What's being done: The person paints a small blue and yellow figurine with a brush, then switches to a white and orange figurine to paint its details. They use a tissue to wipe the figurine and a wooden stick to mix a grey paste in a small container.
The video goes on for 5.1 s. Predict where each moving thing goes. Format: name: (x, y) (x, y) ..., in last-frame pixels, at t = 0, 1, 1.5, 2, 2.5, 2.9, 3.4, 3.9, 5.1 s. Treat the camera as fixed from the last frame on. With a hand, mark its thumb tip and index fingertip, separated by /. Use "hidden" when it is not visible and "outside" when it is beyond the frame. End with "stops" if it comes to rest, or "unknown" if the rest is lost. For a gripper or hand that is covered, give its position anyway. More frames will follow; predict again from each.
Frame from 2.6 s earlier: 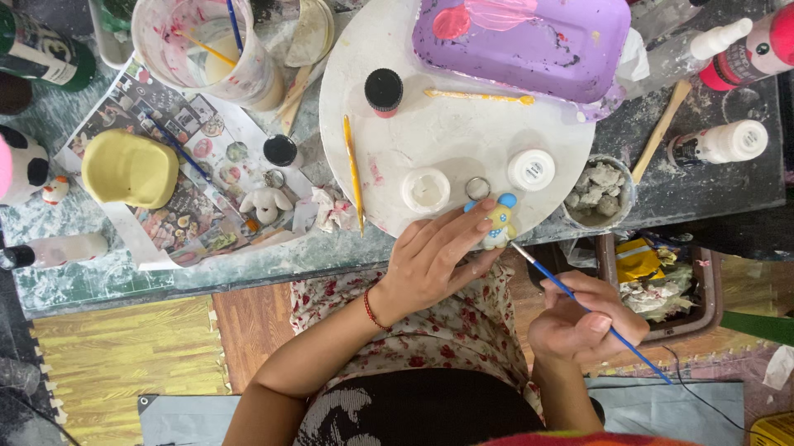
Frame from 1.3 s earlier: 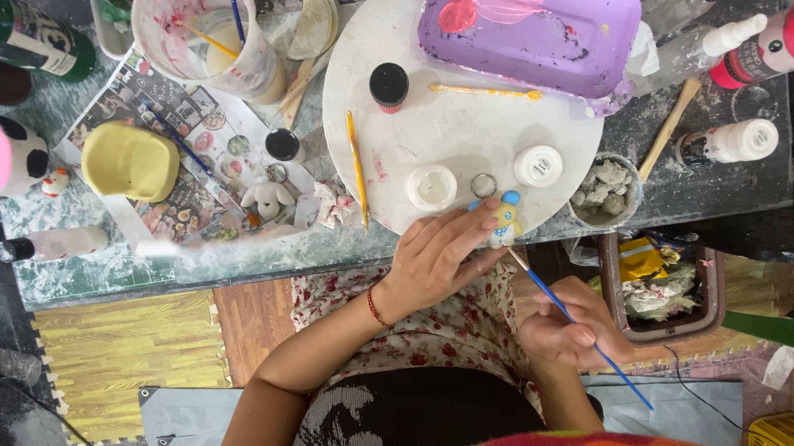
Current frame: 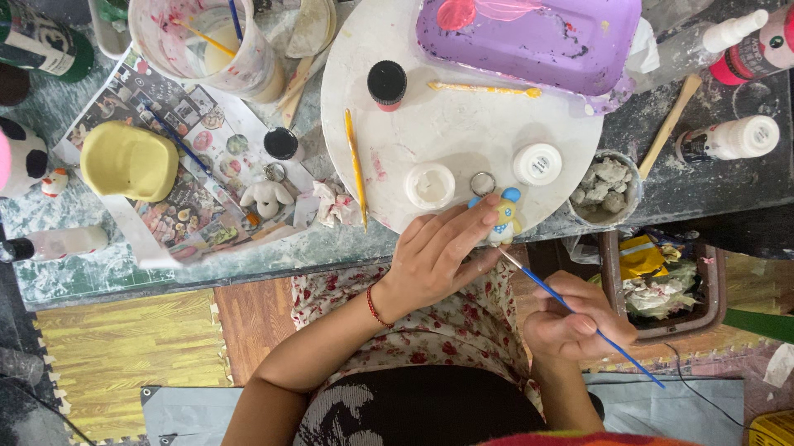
blue and yellow figurine keychain: (502, 218) (502, 219) (501, 217) (486, 233) stops
thin bright blue paintbrush: (581, 317) (583, 321) (716, 355) (544, 170) (527, 241) (523, 275) (492, 216) (359, 178) outside
small white paint bottle: (429, 186) (429, 186) (429, 186) (420, 195) (419, 261) (438, 288) (405, 256) (307, 245) (45, 290)
white bottle cap: (538, 165) (538, 165) (538, 165) (523, 181) (451, 262) (474, 301) (430, 272) (293, 262) outside
left hand: (499, 243)/(487, 211) (500, 240)/(487, 210) (496, 260)/(476, 226) (427, 235)/(376, 173) (424, 319)/(420, 242) (426, 320)/(464, 273) (400, 307)/(425, 240) (306, 308)/(287, 234) (47, 298)/outside
right hand: (589, 324)/(593, 304) (592, 340)/(593, 310) (720, 398)/(721, 348) (509, 204)/(535, 165) (482, 313)/(445, 254) (507, 349)/(472, 278) (435, 331)/(416, 248) (280, 309)/(272, 225) outside

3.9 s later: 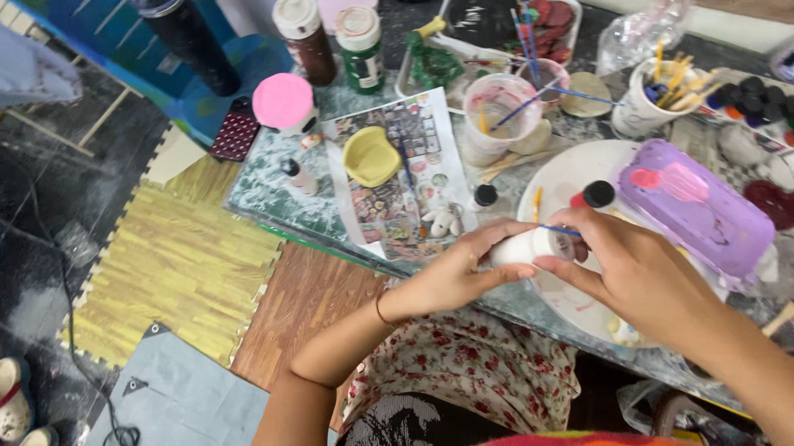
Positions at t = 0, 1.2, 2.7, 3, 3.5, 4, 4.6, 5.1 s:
blue and yellow figurine keychain: (624, 330) (624, 330) (624, 330) (624, 330) (624, 330) (624, 330) (654, 341) (786, 399)
thin bright blue paintbrush: (564, 230) (291, 114) (606, 30) (667, 14) (521, 121) stops
small white paint bottle: (519, 250) (264, 189) (259, 171) stops
white bottle cap: (555, 245) (254, 178) (247, 163) stops
left hand: (531, 280)/(543, 231) (280, 194)/(241, 175) (396, 237)/(394, 209) (445, 229)/(445, 186) (518, 246)/(527, 204) (584, 318)/(634, 280) (628, 332)/(684, 298) (677, 358)/(705, 338)
right hand: (539, 266)/(558, 218) (285, 129)/(286, 113) (622, 8)/(625, 7) outside (614, 117)/(632, 86) (617, 362)/(654, 299) (648, 372)/(686, 332) (757, 411)/outside

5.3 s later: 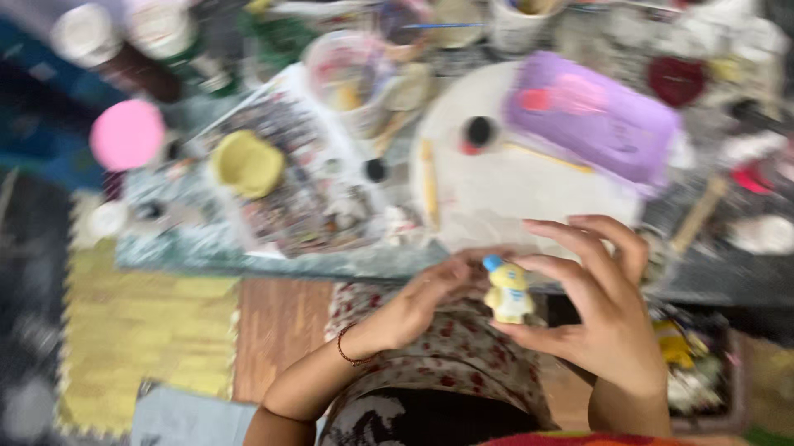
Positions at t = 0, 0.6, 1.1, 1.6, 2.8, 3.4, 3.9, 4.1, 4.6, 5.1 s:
blue and yellow figurine keychain: (509, 291) (216, 245) (238, 256) (230, 249) stops
white and orange figurine: (168, 183) (168, 183) (168, 183) (176, 188) (337, 250) (358, 273) (362, 284) (367, 283) (374, 281) (380, 298)
left hand: (467, 271)/(508, 257) (254, 304)/(249, 288) (208, 296)/(203, 294) (112, 249)/(107, 259) (340, 271)/(321, 236) (365, 292)/(348, 259) (364, 302)/(345, 273) (366, 302)/(348, 274) (373, 302)/(359, 269) (390, 304)/(377, 276)
right hand: (498, 328)/(523, 263) (205, 272)/(200, 229) (239, 283)/(208, 235) (182, 181)/(180, 175) (345, 228)/(341, 220) (386, 251)/(386, 241) (393, 282)/(395, 260) (399, 285)/(399, 266) (407, 283)/(407, 265) (410, 290)/(416, 276)

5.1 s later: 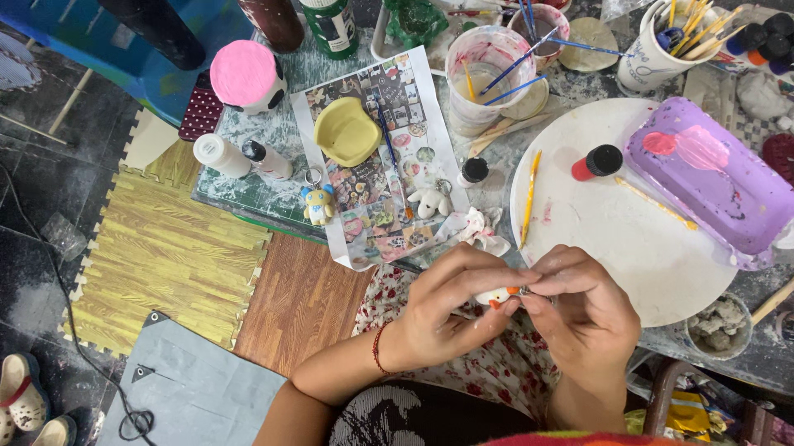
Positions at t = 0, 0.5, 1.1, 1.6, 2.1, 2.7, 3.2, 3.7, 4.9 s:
white and orange figurine: (495, 296) (496, 300) (492, 297) (482, 291) (486, 299) (487, 288) (481, 281) (447, 224) (444, 199)
dark blue flat paintbrush: (515, 64) (515, 64) (515, 64) (515, 64) (515, 64) (515, 64) (515, 64) (515, 64) (540, 28)
left hand: (516, 305)/(521, 275) (512, 306)/(526, 280) (511, 303)/(520, 275) (503, 300)/(511, 275) (513, 301)/(513, 280) (508, 299)/(513, 274) (502, 291)/(496, 275) (463, 220)/(458, 217) (458, 192)/(458, 189)
right hand: (526, 297)/(539, 285) (523, 303)/(540, 290) (521, 298)/(537, 283) (515, 294)/(526, 285) (514, 298)/(530, 288) (514, 286)/(531, 281) (510, 287)/(525, 281) (533, 196)/(559, 178) (540, 27)/(550, 24)

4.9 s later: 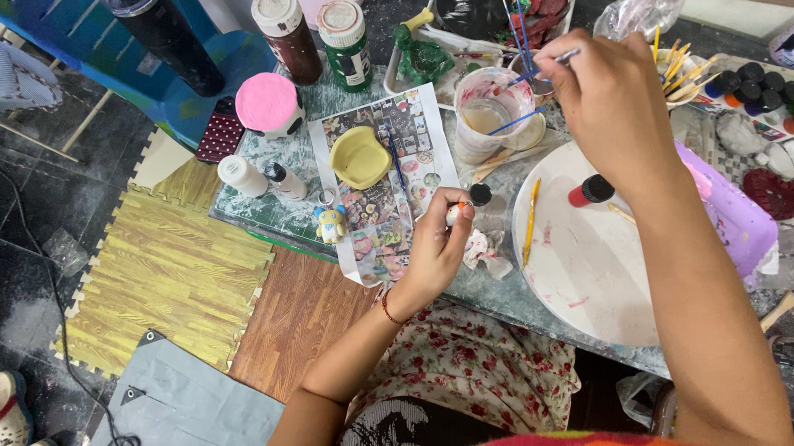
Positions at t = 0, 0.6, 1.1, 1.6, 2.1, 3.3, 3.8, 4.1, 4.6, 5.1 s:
white and orange figurine: (455, 213) (479, 246) (497, 267) (495, 267) (465, 255) (506, 298) (514, 302) (515, 302) (522, 298) (518, 307)
dark blue flat paintbrush: (546, 67) (620, 270) (628, 317) (624, 315) (527, 85) hidden (538, 121) stops
crumpled paint-stained tissue: (485, 251) (485, 251) (485, 251) (485, 251) (485, 251) (547, 266) (546, 265) (543, 270) (545, 259) (544, 275)
left hand: (468, 208)/(467, 205) (496, 250)/(490, 239) (514, 275)/(512, 259) (512, 273)/(509, 259) (480, 258)/(475, 250) (517, 308)/(517, 285) (518, 309)/(519, 284) (520, 306)/(523, 284) (521, 304)/(524, 281) (519, 316)/(526, 289)
right hand: (546, 66)/(556, 65) (702, 287)/(653, 268) (676, 345)/(648, 315) (693, 324)/(656, 322) (536, 89)/(544, 73) (528, 313)/(543, 301) (532, 306)/(548, 297) (533, 304)/(545, 295) (535, 301)/(551, 288) (534, 309)/(545, 301)

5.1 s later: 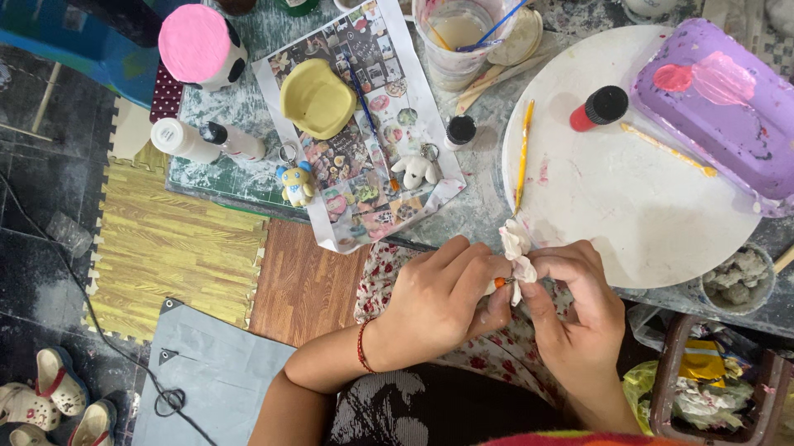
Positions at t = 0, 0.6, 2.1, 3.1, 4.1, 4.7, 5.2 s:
white and orange figurine: (496, 284) (488, 290) (487, 294) (484, 291) (486, 306) (478, 320) (483, 302)
crumpled paint-stained tissue: (517, 254) (517, 268) (471, 229) stops
left hand: (500, 290)/(503, 263) (504, 303)/(503, 278) (489, 305)/(505, 289) (493, 307)/(504, 267) (514, 315)/(508, 290) (510, 312)/(503, 300) (511, 298)/(509, 284)
right hand: (519, 277)/(531, 268) (530, 283)/(526, 272) (497, 299)/(527, 286) (505, 293)/(523, 289) (520, 306)/(539, 296) (523, 311)/(535, 303) (522, 300)/(531, 290)

